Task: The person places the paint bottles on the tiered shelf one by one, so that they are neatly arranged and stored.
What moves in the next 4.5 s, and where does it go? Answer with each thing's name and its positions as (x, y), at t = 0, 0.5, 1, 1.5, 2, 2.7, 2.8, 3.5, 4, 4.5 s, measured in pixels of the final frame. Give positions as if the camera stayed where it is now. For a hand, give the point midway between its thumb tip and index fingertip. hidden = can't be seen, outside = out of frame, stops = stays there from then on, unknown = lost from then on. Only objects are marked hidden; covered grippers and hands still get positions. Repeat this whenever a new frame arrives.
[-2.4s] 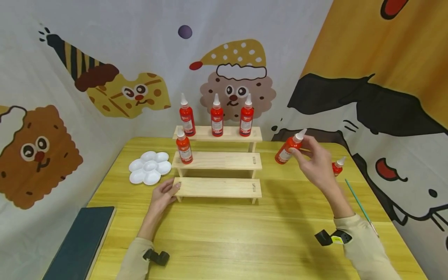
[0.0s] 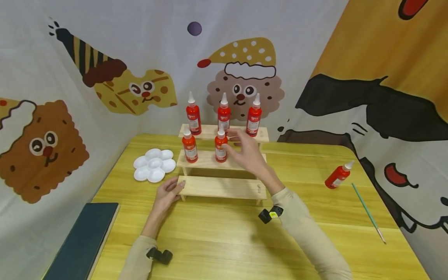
red paint bottle with white nozzle: (338, 176) (338, 176) (338, 176) (338, 176) (338, 176) (343, 176) (342, 176) (340, 175) (339, 169) (333, 163)
right hand: (226, 139) (258, 137) (295, 133) (326, 134) (351, 144) (349, 167) (348, 168) (346, 170) (345, 165) (338, 160)

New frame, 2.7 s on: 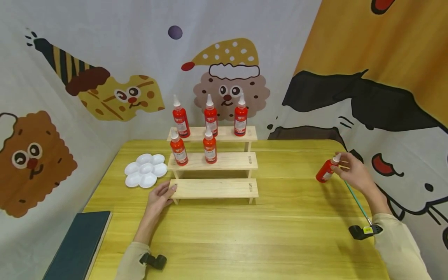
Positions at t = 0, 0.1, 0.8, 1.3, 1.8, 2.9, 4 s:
red paint bottle with white nozzle: (327, 170) (327, 170) (325, 169) (323, 164) (315, 158) (284, 150) (244, 147)
right hand: (336, 160) (336, 162) (334, 163) (332, 159) (324, 154) (291, 146) (249, 142)

